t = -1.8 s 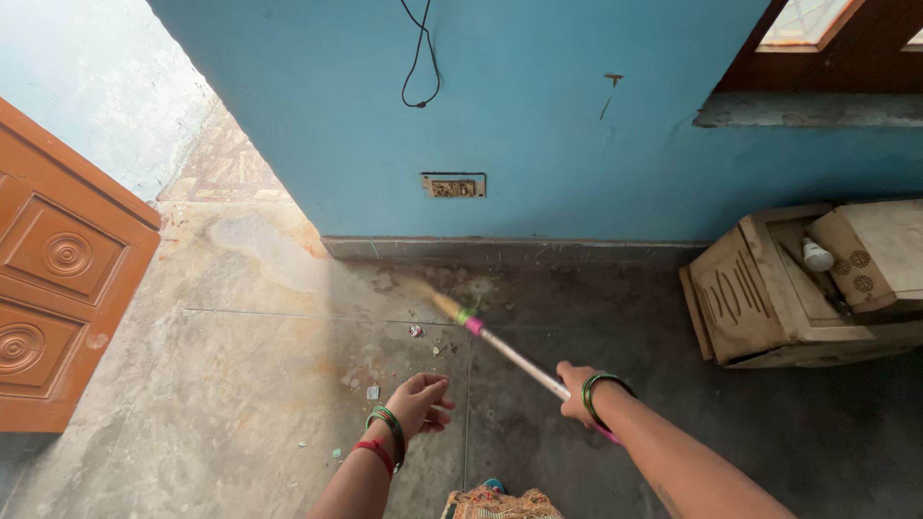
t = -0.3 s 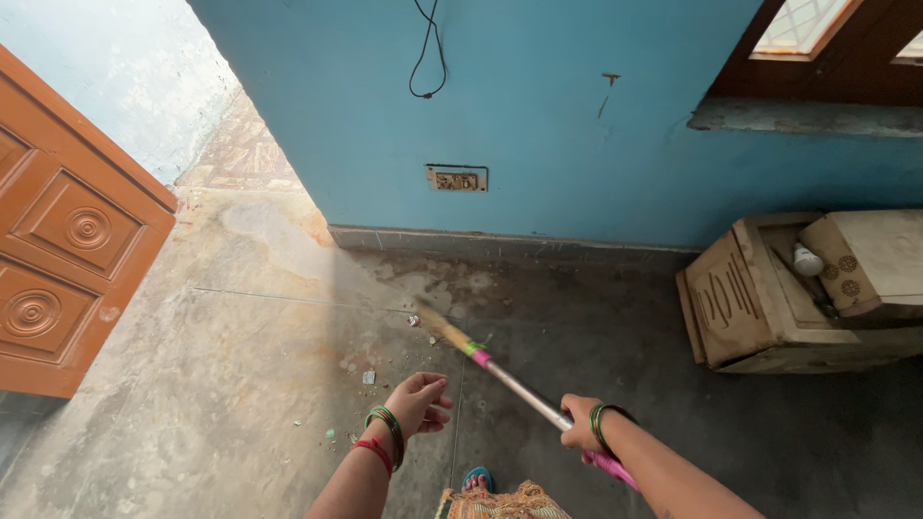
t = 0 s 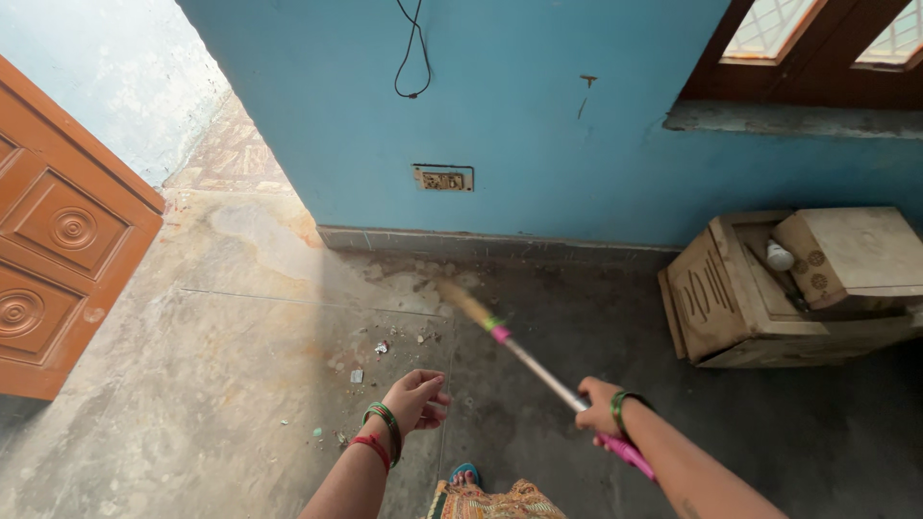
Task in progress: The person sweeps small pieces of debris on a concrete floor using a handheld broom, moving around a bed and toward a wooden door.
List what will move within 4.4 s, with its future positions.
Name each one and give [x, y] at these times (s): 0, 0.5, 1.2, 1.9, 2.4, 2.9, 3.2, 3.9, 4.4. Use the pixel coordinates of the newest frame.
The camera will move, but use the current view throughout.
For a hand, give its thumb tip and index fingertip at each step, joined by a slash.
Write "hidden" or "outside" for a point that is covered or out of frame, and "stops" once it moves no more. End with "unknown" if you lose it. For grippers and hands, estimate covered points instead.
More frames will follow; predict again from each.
grass broom with pink handle: [537, 368] [557, 400] [584, 410] [543, 430] outside outside outside outside outside
left hand: [439, 378]/[444, 378] [446, 396]/[451, 394] [459, 426]/[463, 423] [434, 465]/[440, 460] outside outside outside outside outside
right hand: [582, 424]/[579, 392] [599, 451]/[594, 421] [619, 460]/[616, 429] [609, 476]/[598, 445] outside outside outside outside outside

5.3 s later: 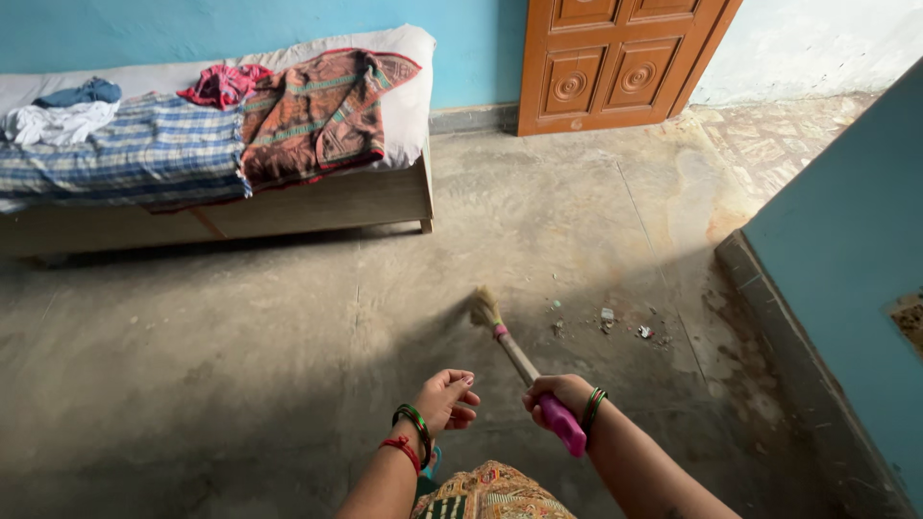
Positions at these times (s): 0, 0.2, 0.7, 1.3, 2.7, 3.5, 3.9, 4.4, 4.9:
grass broom with pink handle: [516, 355] [550, 389] [530, 390] [590, 432] [598, 455] [564, 410] [535, 378] [604, 360] [564, 367]
left hand: [467, 377]/[473, 382] [479, 410]/[485, 413] [444, 455]/[450, 456] [432, 500]/[440, 498] [435, 514]/[443, 510] [440, 448]/[446, 448] [460, 407]/[466, 411] [489, 378]/[493, 383] [512, 366]/[516, 374]
right hand: [532, 389]/[532, 393] [548, 419]/[551, 420] [538, 426]/[540, 430] [575, 480]/[579, 481] [568, 477]/[577, 482] [554, 438]/[556, 443] [547, 418]/[548, 419] [597, 391]/[604, 390] [593, 394]/[593, 394]

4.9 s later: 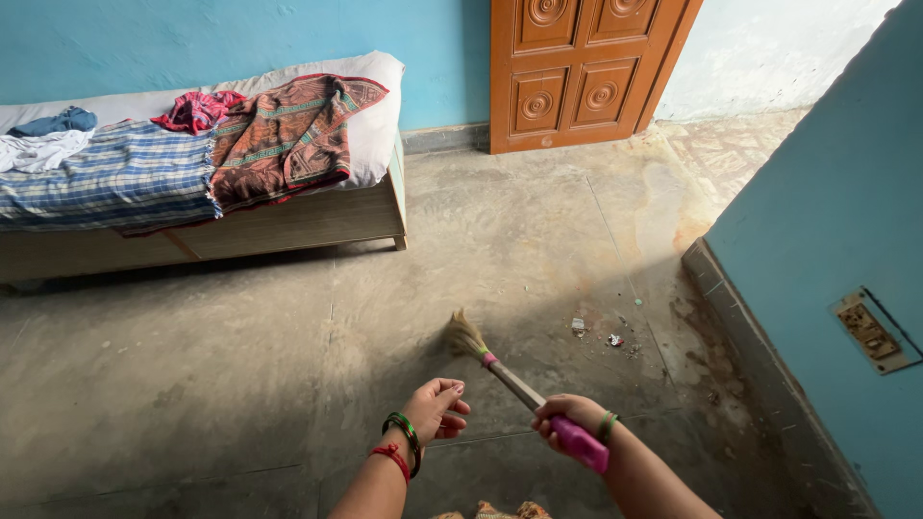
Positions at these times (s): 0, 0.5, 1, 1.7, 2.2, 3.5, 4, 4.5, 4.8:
grass broom with pink handle: [515, 383] [535, 345] [487, 349] [512, 337] [601, 362] [533, 427] [539, 421] [495, 379] [524, 404]
left hand: [457, 384]/[464, 392] [443, 362]/[449, 368] [407, 329]/[413, 337] [455, 317]/[459, 326] [508, 333]/[511, 341] [505, 305]/[509, 314] stops
right hand: [542, 410]/[543, 410] [530, 385]/[541, 380] [496, 378]/[497, 381] [512, 371]/[517, 374] [598, 399]/[605, 399] [480, 476]/[507, 471] [488, 477]/[529, 469] [454, 443]/[489, 428] [474, 469]/[514, 456]

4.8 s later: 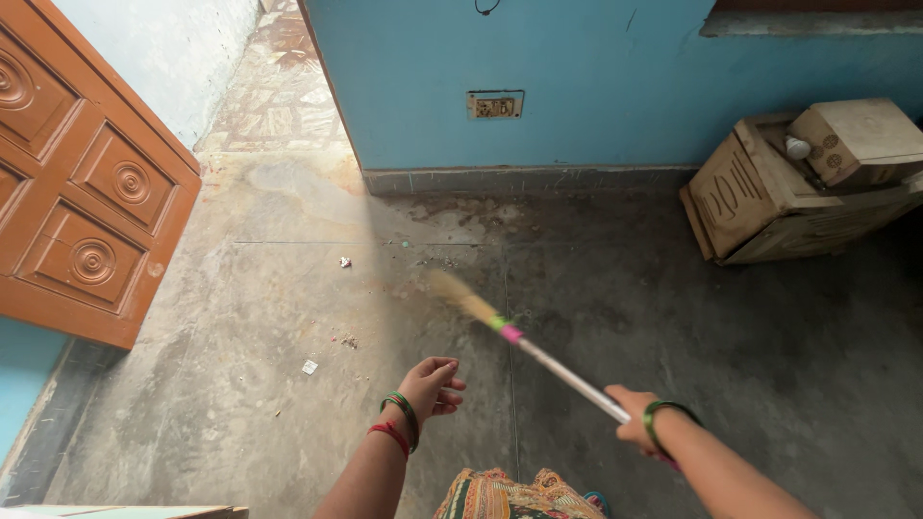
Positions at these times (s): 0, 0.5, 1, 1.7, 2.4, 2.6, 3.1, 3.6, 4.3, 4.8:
grass broom with pink handle: [555, 368] [523, 399] [506, 391] [512, 405] [537, 388] [548, 359] [497, 425] [515, 371] [550, 358] [534, 376]
left hand: [452, 365]/[457, 363] [459, 369]/[465, 370] [425, 380]/[431, 379] [381, 341]/[386, 340] [401, 325]/[406, 324] [408, 328]/[410, 328] [397, 329]/[400, 329] [395, 329]/[399, 329] [421, 339]/[424, 339] [420, 338]/[426, 338]
right hand: [629, 432]/[606, 389] [594, 451]/[570, 418] [569, 436]/[550, 407] [595, 413]/[564, 402] [621, 409]/[590, 388] [615, 401]/[602, 377] [584, 424]/[552, 408] [585, 410]/[571, 386] [615, 405]/[610, 384] [601, 407]/[602, 383]

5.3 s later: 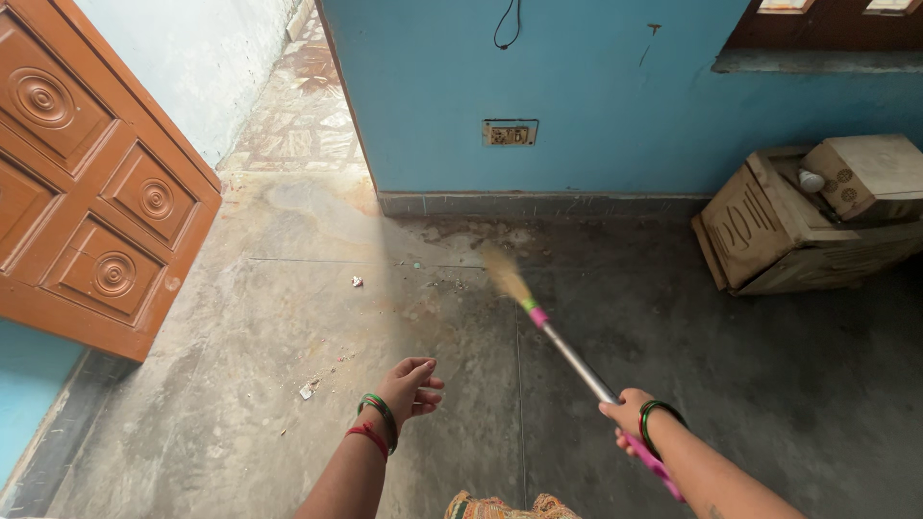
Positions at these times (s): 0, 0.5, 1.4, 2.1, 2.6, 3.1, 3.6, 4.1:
grass broom with pink handle: [570, 355] [530, 385] [538, 373] [595, 357] [582, 313] [609, 322] [552, 298] [513, 342]
left hand: [430, 363]/[433, 363] [429, 365]/[434, 365] [430, 361]/[435, 362] [453, 342]/[458, 343] [487, 310]/[478, 318] [497, 272]/[479, 291] [492, 288]/[472, 310] [436, 347]/[436, 378]
right hand: [601, 407]/[616, 409] [566, 441]/[567, 424] [566, 428]/[567, 417] [606, 409]/[612, 397] [619, 367]/[617, 343] [637, 364]/[632, 343] [639, 320]/[601, 303] [582, 302]/[560, 304]

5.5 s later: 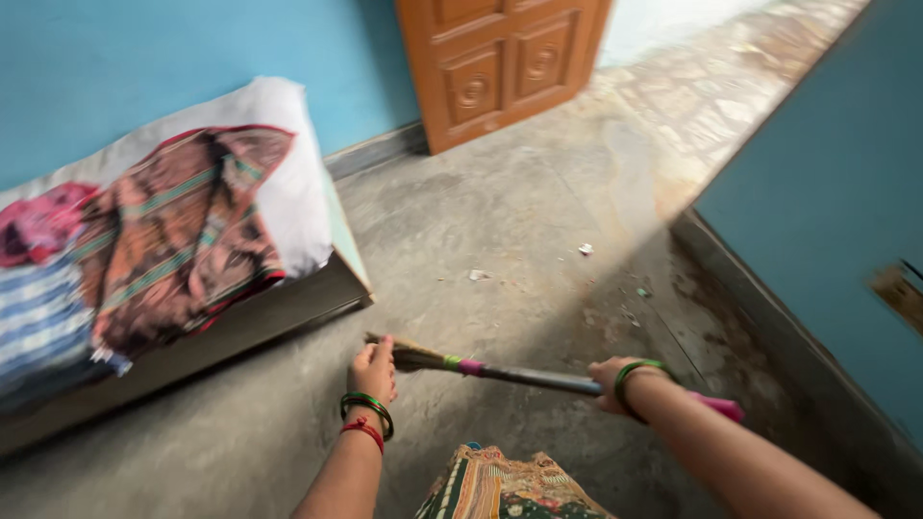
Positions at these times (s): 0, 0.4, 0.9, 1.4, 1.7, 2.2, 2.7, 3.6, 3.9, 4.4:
grass broom with pink handle: [526, 376] [482, 373] [491, 335] [484, 323] [493, 277] [488, 273] [446, 305] [515, 360] [567, 350] [556, 395]
left hand: [388, 335]/[389, 360] [362, 414]/[363, 439] [414, 354]/[408, 377] [389, 361]/[388, 381] [436, 323]/[433, 337] [458, 315]/[450, 302] [510, 357]/[492, 319] [483, 364]/[471, 353] [481, 349]/[480, 345] [479, 311]/[481, 313]
right hand: [604, 404]/[602, 385] [532, 399]/[537, 382] [547, 386]/[544, 359] [505, 368]/[512, 373] [489, 321]/[493, 331] [444, 299]/[437, 307] [466, 350]/[463, 350] [548, 409]/[546, 378] [582, 400]/[590, 376] [600, 441]/[596, 417]

